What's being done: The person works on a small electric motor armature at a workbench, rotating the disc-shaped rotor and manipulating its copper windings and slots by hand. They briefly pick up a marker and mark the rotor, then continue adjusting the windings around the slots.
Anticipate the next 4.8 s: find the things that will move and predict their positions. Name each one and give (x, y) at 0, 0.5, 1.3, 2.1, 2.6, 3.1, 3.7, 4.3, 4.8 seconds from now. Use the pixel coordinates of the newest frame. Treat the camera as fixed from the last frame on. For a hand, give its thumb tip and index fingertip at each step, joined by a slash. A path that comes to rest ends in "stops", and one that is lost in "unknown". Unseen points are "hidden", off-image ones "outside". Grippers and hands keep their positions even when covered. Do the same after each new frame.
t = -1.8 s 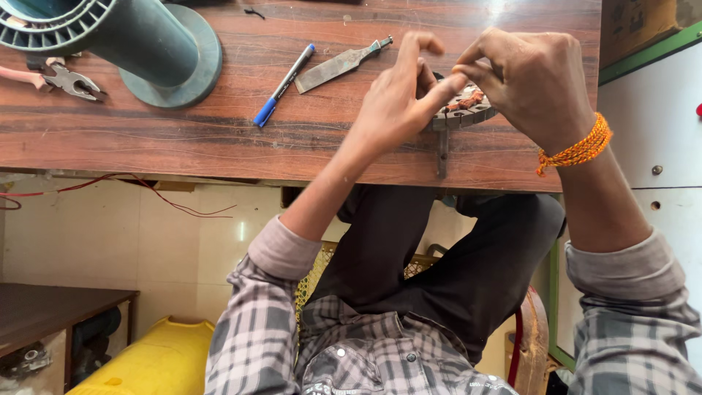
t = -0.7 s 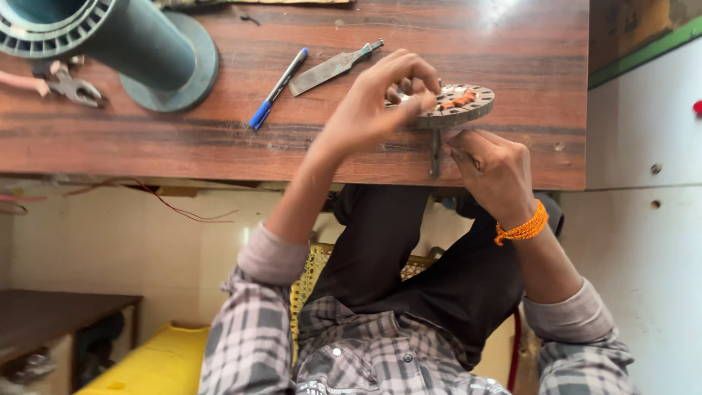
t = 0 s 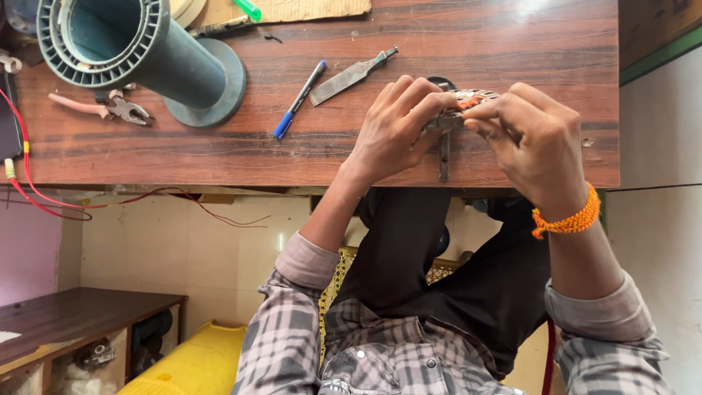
left hand: (438, 131)/(452, 100) (442, 131)/(455, 102) (455, 90)/(438, 30) (452, 109)/(463, 102) (458, 140)/(468, 100) (449, 131)/(462, 98) (452, 131)/(464, 100) stops
right hand: (470, 118)/(475, 109) (480, 113)/(481, 108) (463, 50)/(467, 45) (454, 140)/(463, 131) (472, 159)/(473, 154) (496, 124)/(506, 122) (493, 114)/(499, 110) (491, 100)/(499, 99) (500, 111)/(509, 110)

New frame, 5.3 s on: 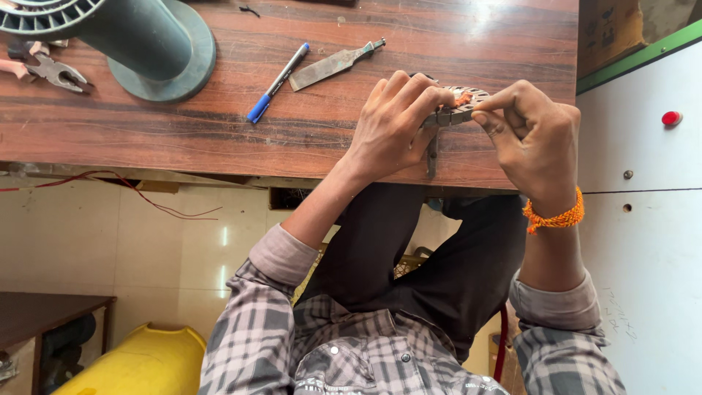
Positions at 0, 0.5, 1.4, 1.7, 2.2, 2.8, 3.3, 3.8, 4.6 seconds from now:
slotted metal motor rotor with copper windings: (445, 106) (444, 106) (440, 107) (444, 106) (444, 104) (444, 109) (433, 116) stops
left hand: (433, 126)/(449, 98) (434, 127)/(450, 97) (439, 110)/(442, 103) (443, 105)/(445, 103) (442, 103)/(445, 102) (442, 130)/(458, 95) (418, 128)/(437, 102) (420, 129)/(439, 101) (447, 100)/(447, 52)
right hand: (476, 110)/(487, 110) (464, 66)/(471, 71) (442, 116)/(455, 105) (450, 123)/(461, 116) (443, 137)/(450, 134) (460, 154)/(455, 150) (461, 154)/(467, 149) (464, 104)/(476, 102) (437, 62)/(459, 60)

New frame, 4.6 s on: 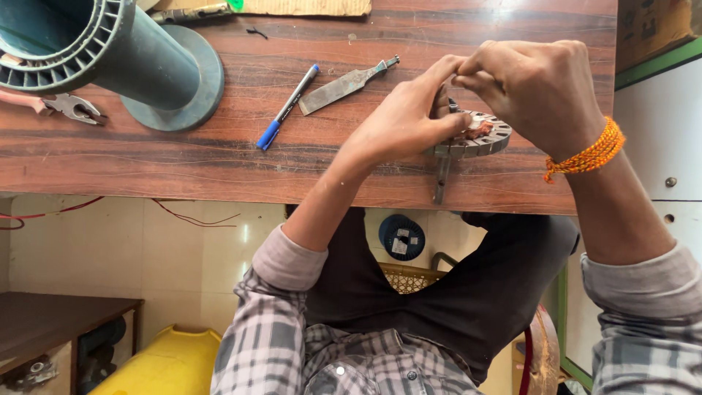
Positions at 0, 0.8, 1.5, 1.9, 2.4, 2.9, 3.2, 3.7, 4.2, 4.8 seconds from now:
left hand: (466, 118)/(466, 65) (455, 136)/(461, 128) (455, 134)/(464, 129) (454, 131)/(463, 118) (446, 168)/(454, 121) (426, 153)/(448, 129) (429, 150)/(454, 124) (445, 150)/(453, 125) (439, 153)/(457, 130) (435, 157)/(453, 134)
right hand: (455, 79)/(479, 77) (472, 170)/(485, 151) (452, 181)/(450, 171) (439, 197)/(431, 189) (444, 195)/(443, 187) (482, 184)/(481, 181) (489, 150)/(487, 149) (486, 124)/(491, 127) (465, 103)/(461, 96) (459, 104)/(457, 101)

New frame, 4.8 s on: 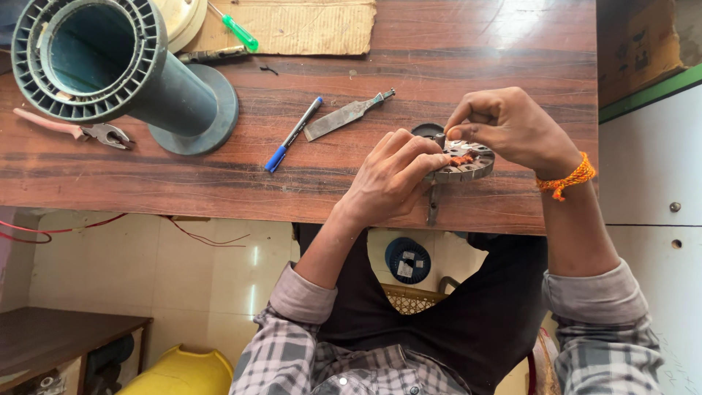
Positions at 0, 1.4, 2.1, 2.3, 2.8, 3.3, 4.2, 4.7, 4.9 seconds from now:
slotted metal motor rotor with copper windings: (448, 161) (449, 161) (454, 151) (457, 155) (459, 152) (456, 150) (444, 148) stops
left hand: (430, 180)/(445, 160) (433, 181)/(448, 160) (466, 130)/(456, 104) (467, 142)/(469, 134) (459, 153)/(468, 144) (452, 150)/(461, 143) (451, 164)/(460, 138) (438, 163)/(453, 141) (439, 164)/(454, 142)
right hand: (452, 132)/(450, 130) (459, 118)/(467, 113) (454, 101)/(470, 93) (464, 131)/(477, 121) (464, 177)/(475, 169) (455, 187)/(455, 182) (471, 187)/(475, 189) (487, 176)/(493, 178) (486, 158)/(492, 160)

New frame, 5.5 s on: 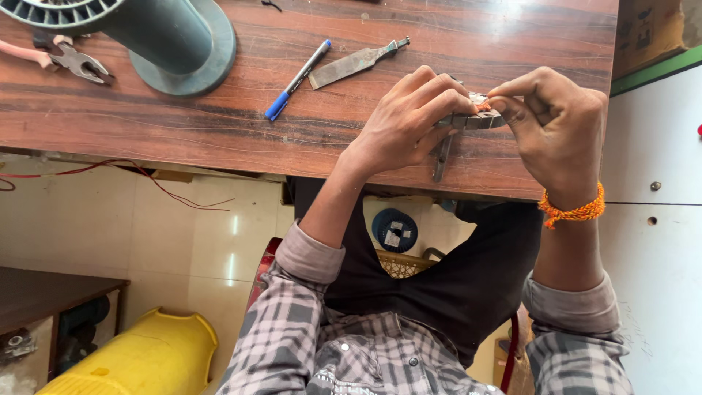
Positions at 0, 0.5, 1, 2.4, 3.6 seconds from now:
left hand: (455, 131)/(469, 108) (457, 132)/(471, 107) (476, 83)/(450, 64) (440, 86)/(469, 92) (452, 133)/(463, 105)
right hand: (498, 97)/(500, 95) (497, 82)/(499, 81) (472, 61)/(479, 57) (465, 158)/(462, 156) (495, 74)/(499, 76)

